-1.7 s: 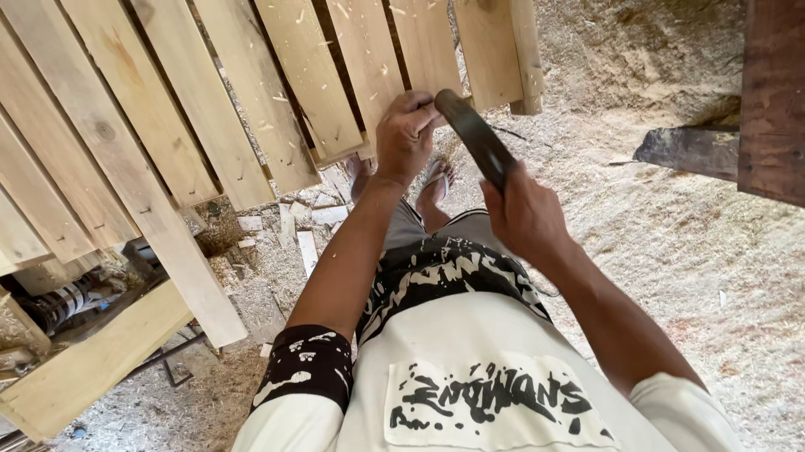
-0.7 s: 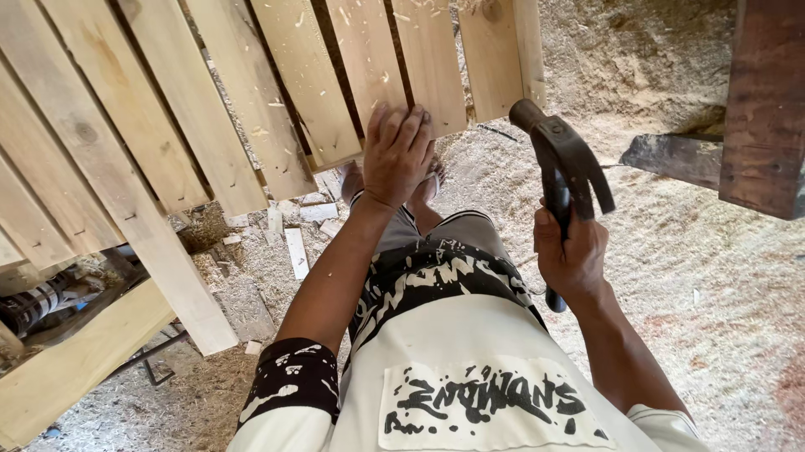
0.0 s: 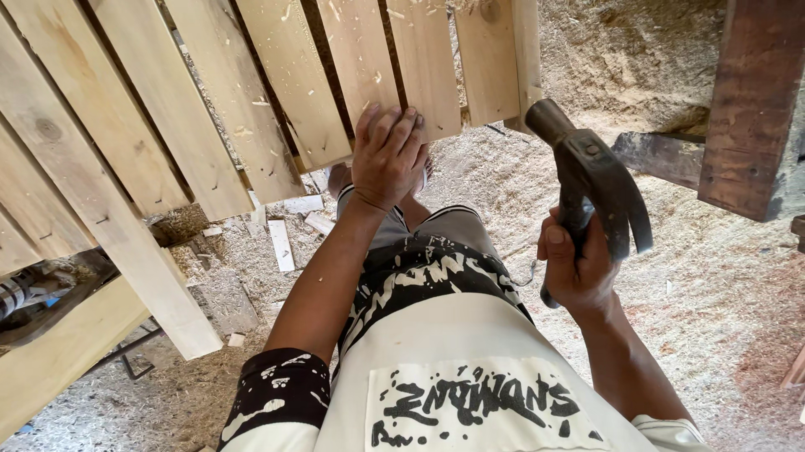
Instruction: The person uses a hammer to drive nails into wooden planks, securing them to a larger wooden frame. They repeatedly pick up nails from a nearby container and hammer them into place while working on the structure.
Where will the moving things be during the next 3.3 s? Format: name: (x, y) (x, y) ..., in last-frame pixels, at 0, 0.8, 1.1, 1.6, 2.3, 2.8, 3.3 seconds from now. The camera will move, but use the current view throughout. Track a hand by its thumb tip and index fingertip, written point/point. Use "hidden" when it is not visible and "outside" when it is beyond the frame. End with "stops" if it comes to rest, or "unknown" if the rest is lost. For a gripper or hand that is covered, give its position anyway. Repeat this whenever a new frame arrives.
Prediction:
claw hammer: (584, 195) (507, 171) (619, 248) (489, 227) (558, 219) (554, 226) (509, 203)
right hand: (554, 224)/(553, 209) (499, 202)/(508, 196) (563, 266)/(561, 246) (489, 262)/(500, 235) (518, 239)/(519, 218) (495, 211)/(503, 191) (490, 207)/(504, 191)

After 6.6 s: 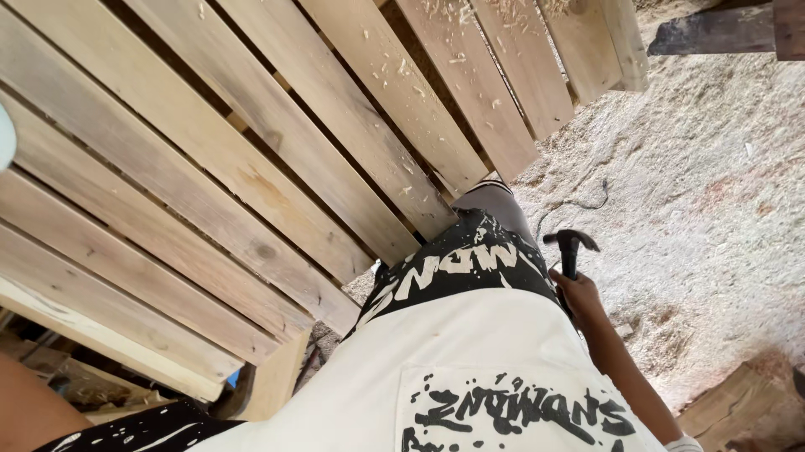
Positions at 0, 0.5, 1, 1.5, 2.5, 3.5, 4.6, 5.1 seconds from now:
claw hammer: (570, 259) (597, 251) (589, 240) (561, 193) (545, 192) (620, 229) (538, 261) (523, 241)
small metal nails: hidden hidden hidden (467, 103) hidden (465, 123) hidden hidden
right hand: (551, 270)/(557, 281) (577, 259)/(585, 271) (592, 242)/(577, 257) (558, 190)/(549, 204) (545, 191)/(543, 207) (597, 233)/(603, 240) (603, 320)/(578, 279) (569, 315)/(566, 291)

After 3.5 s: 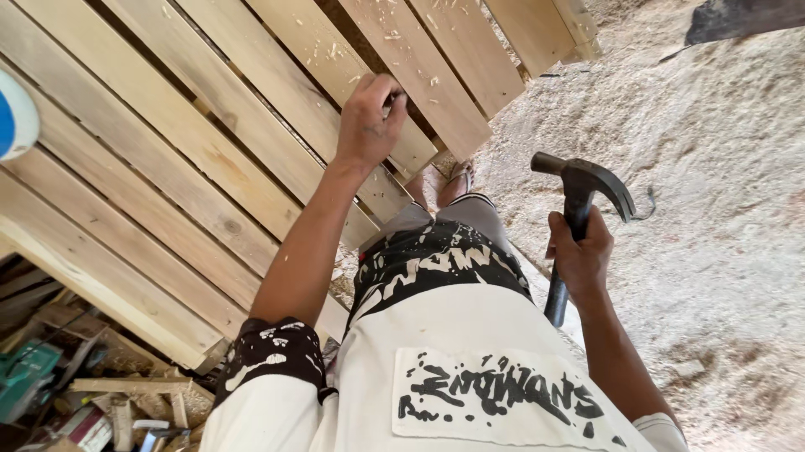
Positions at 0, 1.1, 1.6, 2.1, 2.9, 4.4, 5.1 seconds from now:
claw hammer: (576, 211) (401, 209) (426, 206) (436, 218) (323, 140) (469, 198) (521, 160)
left hand: (397, 97)/(393, 96) (365, 119)/(350, 116) (381, 105)/(383, 101) (401, 98)/(390, 87) (400, 71)/(396, 75) (405, 102)/(385, 115) (397, 142)/(399, 107)
right hand: (551, 215)/(560, 223) (468, 273)/(440, 228) (483, 288)/(463, 255) (485, 296)/(471, 274) (352, 195)/(368, 197) (483, 232)/(477, 197) (507, 182)/(512, 167)

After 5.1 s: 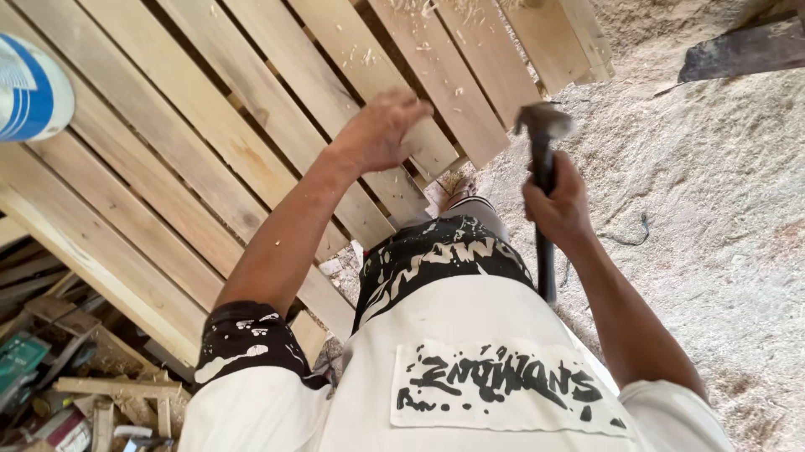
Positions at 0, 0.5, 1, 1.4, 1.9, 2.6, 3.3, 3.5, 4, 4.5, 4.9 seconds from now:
claw hammer: (542, 169) (551, 212) (552, 211) (576, 212) (549, 171) (522, 155) (522, 150) stops
pinkish wooden plank: (443, 78) (443, 78) (443, 78) (443, 78) (443, 78) (438, 76) (433, 71) (432, 70) stops
left hand: (423, 146)/(429, 114) (409, 170)/(428, 111) stops
right hand: (527, 190)/(532, 176) (534, 230)/(541, 219) (535, 221)/(548, 215) (554, 218)/(577, 212) (523, 169)/(540, 160) (494, 155)/(509, 142) stops

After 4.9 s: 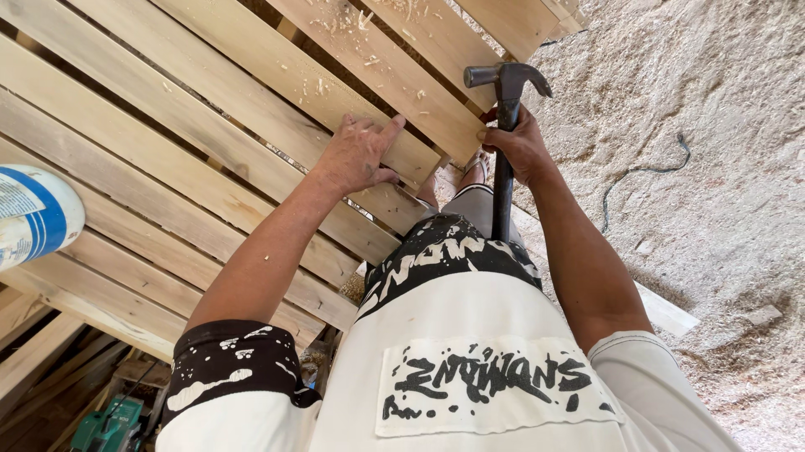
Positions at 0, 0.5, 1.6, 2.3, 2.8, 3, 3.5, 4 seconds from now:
claw hammer: (507, 123) (508, 123) (494, 184) (450, 158) (449, 185) (449, 168) (455, 176) (581, 179)
left hand: (396, 183)/(397, 117) (396, 184)/(397, 118) (389, 156)/(394, 121) (392, 159)/(394, 123) (380, 155)/(393, 119) (386, 149)/(392, 121) (389, 149)/(393, 109) (408, 129)/(420, 97)
right hand: (479, 135)/(491, 114) (481, 135)/(492, 114) (488, 207)/(494, 187) (455, 189)/(463, 169) (448, 198)/(458, 182) (453, 193)/(468, 183) (456, 204)/(460, 194) (555, 186)/(565, 184)

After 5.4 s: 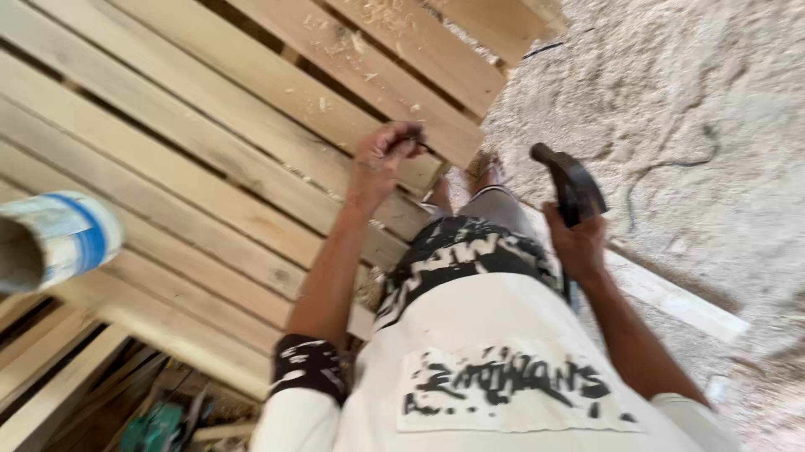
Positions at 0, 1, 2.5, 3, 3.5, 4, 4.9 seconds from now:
claw hammer: (572, 198) (585, 219) (573, 170) (534, 158) (506, 159) (625, 187) (575, 206)
small metal nails: (413, 138) (446, 172) (457, 142) (451, 142) (449, 143) (419, 124) (423, 107)
left hand: (415, 141)/(423, 128) (456, 169)/(456, 164) (466, 144)/(465, 138) (463, 144)/(464, 137) (460, 150)/(461, 138) (431, 145)/(441, 119) (434, 147)/(440, 97)
right hand: (550, 204)/(559, 202) (568, 238)/(576, 229) (565, 201)/(571, 171) (522, 185)/(528, 163) (518, 182)/(525, 163) (607, 200)/(616, 175) (560, 221)/(570, 209)

